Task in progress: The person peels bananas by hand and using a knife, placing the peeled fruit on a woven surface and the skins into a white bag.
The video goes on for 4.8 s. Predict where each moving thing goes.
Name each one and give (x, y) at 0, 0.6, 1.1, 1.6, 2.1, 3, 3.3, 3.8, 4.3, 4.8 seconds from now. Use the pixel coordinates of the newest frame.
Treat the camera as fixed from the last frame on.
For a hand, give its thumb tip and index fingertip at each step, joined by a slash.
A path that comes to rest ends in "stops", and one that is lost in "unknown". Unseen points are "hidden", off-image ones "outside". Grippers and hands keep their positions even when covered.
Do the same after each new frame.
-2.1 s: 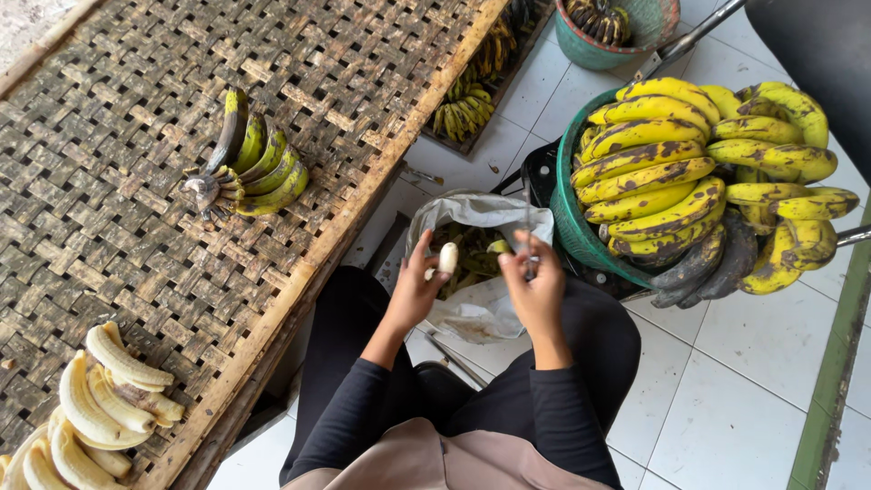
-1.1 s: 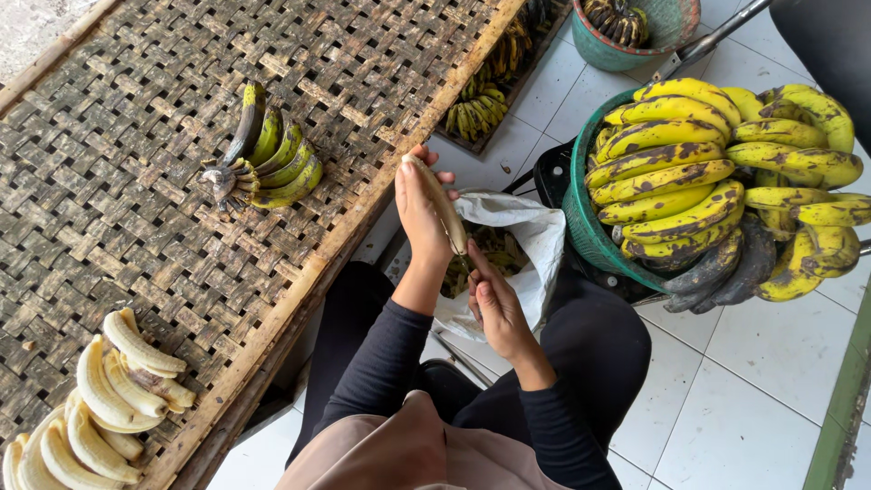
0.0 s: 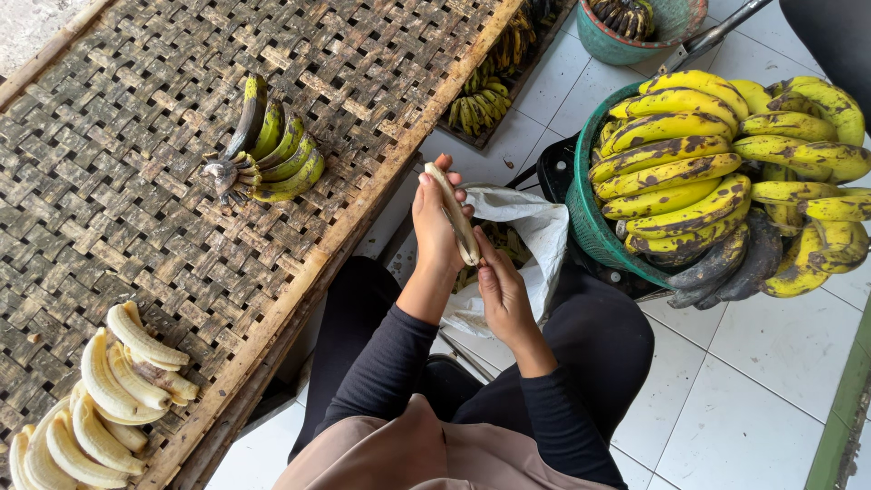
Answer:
kitchen knife: (470, 240) (458, 218) (443, 207) (447, 230) (501, 227) (503, 218) (503, 221) (501, 219) (452, 235) (217, 229)
small bunch of green, blackened bananas: (268, 150) (268, 150) (268, 150) (268, 150) (268, 150) (252, 151) (252, 154) (257, 180) (271, 200) (275, 194)
peeled banana: (453, 214) (472, 244) (465, 249) (439, 265) (105, 325) (150, 330) stops
small banana: hidden hidden hidden hidden hidden hidden (187, 179) (150, 187) (193, 225) (221, 232)
small banana: hidden hidden hidden hidden hidden hidden (267, 188) (251, 224) (244, 245) (250, 244)
left hand: (423, 172)/(449, 157) (452, 200)/(477, 190) (440, 214)/(463, 196) (439, 234)/(449, 222) (119, 329)/(54, 318) (292, 175)/(270, 160) (174, 186)/(161, 162) (95, 189)/(132, 167) (117, 229)/(182, 202) (233, 219)/(192, 208)
right hand: (480, 268)/(475, 232) (489, 261)/(484, 226) (475, 257)/(474, 219) (478, 264)/(480, 228) (505, 260)/(529, 226) (505, 252)/(529, 221) (504, 252)/(528, 223) (504, 251)/(526, 222) (459, 272)/(460, 247) (309, 248)/(246, 227)

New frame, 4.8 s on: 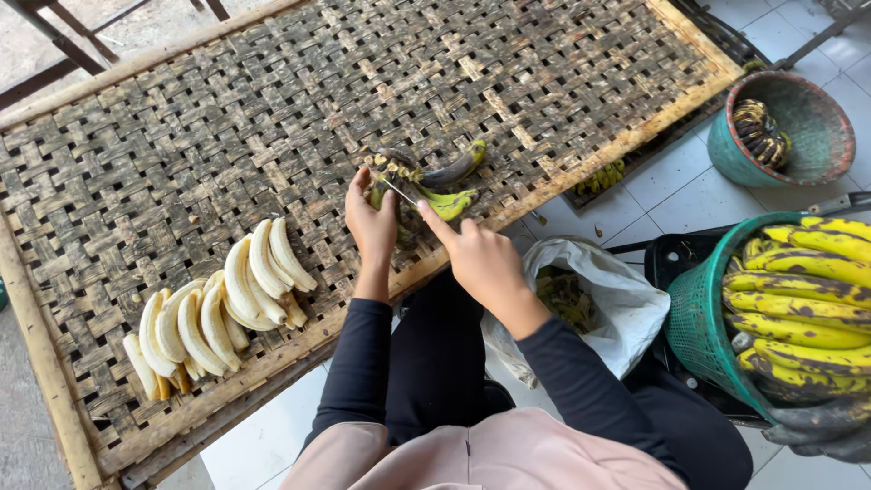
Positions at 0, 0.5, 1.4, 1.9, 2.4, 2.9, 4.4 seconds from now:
kitchen knife: (401, 193) (392, 178) (371, 167) (573, 234) (612, 284) (612, 276) (569, 291)
small banana: (377, 195) (372, 190) (371, 194) (482, 248) (571, 267) (573, 267) (565, 279)
small banana: (399, 215) (399, 216) (383, 196) (407, 209) stops
left hand: (392, 188)/(364, 165) (393, 186)/(358, 168) (393, 189)/(357, 175) (465, 223)/(429, 206) (566, 249)/(528, 225) (570, 253)/(536, 227) (570, 279)/(578, 278)
right hand: (465, 241)/(427, 201) (447, 220)/(412, 184) (408, 196)/(384, 168) (551, 271)/(560, 225) (620, 309)/(640, 275) (623, 305)/(640, 281) (590, 313)/(591, 310)

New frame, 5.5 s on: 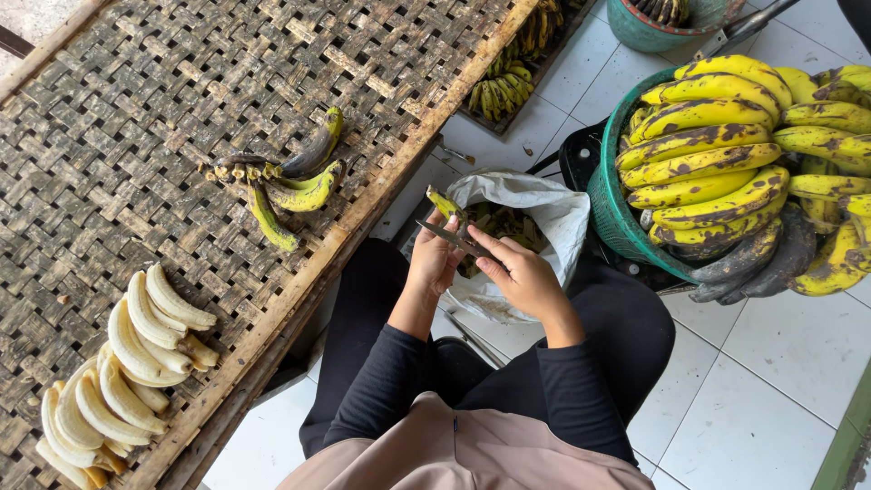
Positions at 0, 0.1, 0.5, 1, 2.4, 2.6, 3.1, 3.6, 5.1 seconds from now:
kitchen knife: (453, 240) (452, 241) (510, 196) (505, 217) (565, 191) (503, 228) (501, 221) (549, 193) (486, 240)
small banana: (453, 218) (453, 218) (468, 275) (470, 255) (423, 227) (459, 235) (474, 227) (457, 236) (487, 211)
left hand: (452, 218)/(453, 204) (452, 218)/(454, 200) (464, 276)/(482, 260) (480, 268)/(482, 263) (401, 221)/(417, 207) (434, 226)/(450, 209) (487, 228)/(485, 208) (456, 225)/(450, 202) (459, 169)/(487, 157)
right hand: (477, 263)/(471, 227) (478, 263)/(471, 231) (525, 227)/(521, 197) (507, 236)/(520, 205) (547, 222)/(548, 221) (493, 243)/(497, 226) (494, 231)/(494, 234) (540, 223)/(542, 224) (504, 272)/(509, 234)

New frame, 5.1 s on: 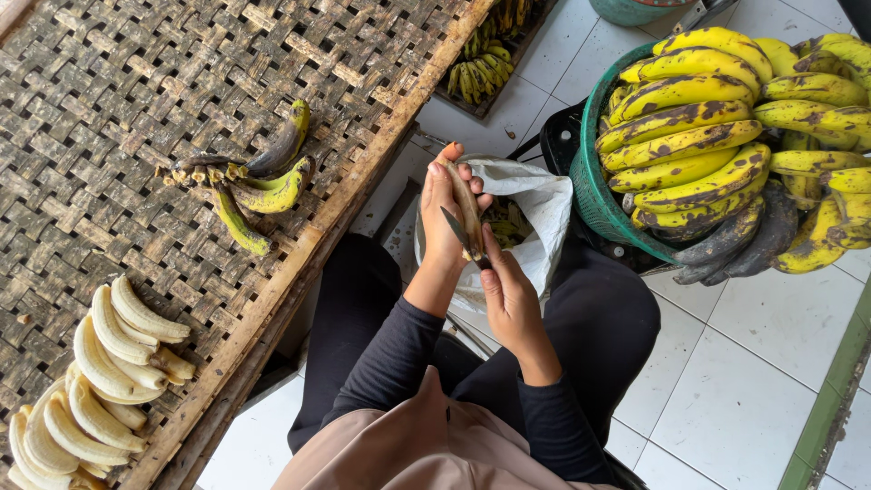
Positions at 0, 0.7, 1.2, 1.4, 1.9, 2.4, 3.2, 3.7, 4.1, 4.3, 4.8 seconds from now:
kitchen knife: (463, 237) (460, 228) (468, 210) (467, 201) (514, 199) (539, 209) (369, 231) (220, 201) (224, 201) (222, 198) (199, 188)
small banana: (464, 206) (475, 237) (483, 248) (481, 248) (444, 252) (183, 251) (193, 284) stops
small banana: (238, 225) (238, 225) (238, 225) (238, 225) (238, 225) (238, 225) (219, 211) (220, 215) (219, 214) (221, 213) (204, 218)
left hand: (432, 162)/(461, 148) (448, 184)/(481, 180) (461, 200)/(488, 192) (458, 205)/(489, 192) (427, 206)/(458, 194) (191, 251)/(153, 237) (239, 201)/(168, 197) (246, 206)/(171, 213) (243, 206)/(168, 215) (242, 205)/(172, 213) (231, 215)/(162, 223)
right hand: (483, 269)/(486, 229) (486, 266)/(487, 226) (490, 256)/(491, 218) (489, 253)/(491, 215) (531, 254)/(542, 213) (541, 257)/(559, 220) (413, 267)/(396, 234) (289, 214)/(237, 193) (289, 212)/(242, 193) (281, 212)/(240, 191) (251, 204)/(219, 175)

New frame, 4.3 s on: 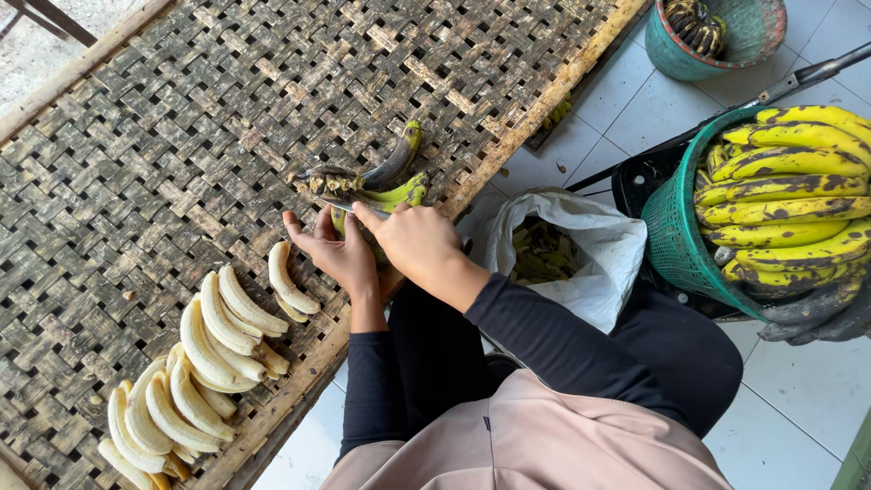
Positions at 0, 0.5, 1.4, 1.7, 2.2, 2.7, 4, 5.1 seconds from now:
kitchen knife: (342, 204) (317, 192) (592, 259) (599, 257) (591, 251) (564, 249) (601, 228) (588, 233)
small banana: (340, 219) (334, 223) (567, 245) (576, 241) (565, 241) (547, 232) (578, 262) (543, 250)
left hand: (348, 212)/(284, 213) (344, 221)/(281, 222) (539, 228)/(484, 217) (548, 223)/(493, 214) (547, 229)/(496, 219) (560, 231)/(524, 216) (579, 278)/(571, 258) (516, 230)/(539, 216)
right hand: (394, 224)/(358, 200) (362, 213)/(336, 182) (601, 282)/(619, 235) (607, 279)/(627, 234) (600, 271)/(613, 238) (575, 271)/(599, 251) (586, 249)/(586, 248) (570, 265)/(566, 254)

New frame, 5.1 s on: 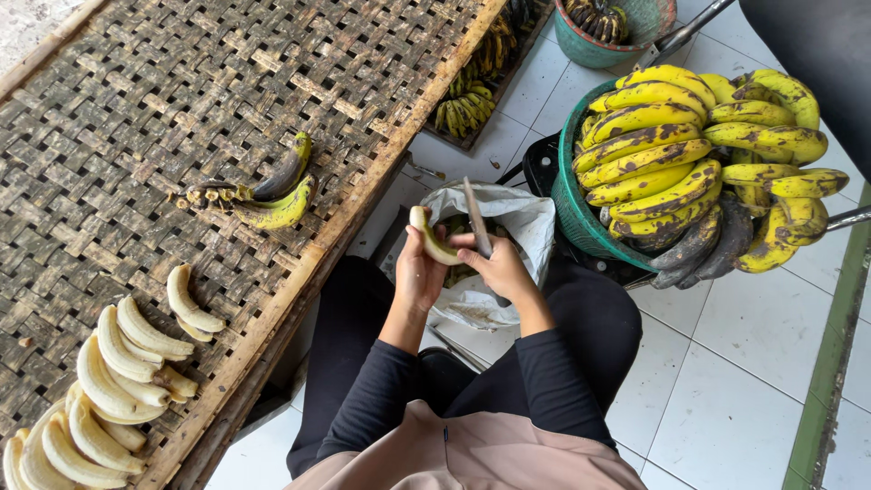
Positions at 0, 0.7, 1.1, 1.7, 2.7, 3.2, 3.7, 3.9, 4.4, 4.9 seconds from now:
kitchen knife: (476, 219) (495, 210) (506, 205) (494, 220) (436, 238) (447, 238) (434, 216) (441, 220) (458, 229) (488, 219)
small banana: (431, 241) (445, 232) (437, 244) (461, 246) (425, 200) (435, 209) (445, 231) (450, 237) (437, 250) (372, 270)
left hand: (407, 225)/(429, 209) (463, 255)/(449, 215) (441, 250)/(442, 228) (426, 215)/(429, 204) (393, 162)/(414, 148) (398, 169)/(425, 156) (415, 188)/(446, 182) (419, 193)/(447, 188) (407, 207)/(439, 190) (357, 221)/(364, 204)
right hand: (463, 252)/(461, 242) (470, 243)/(471, 245) (500, 231)/(503, 215) (462, 252)/(473, 226) (454, 262)/(448, 227) (457, 257)/(452, 221) (460, 253)/(457, 217) (462, 250)/(459, 216) (458, 251)/(462, 216) (489, 243)/(507, 209)

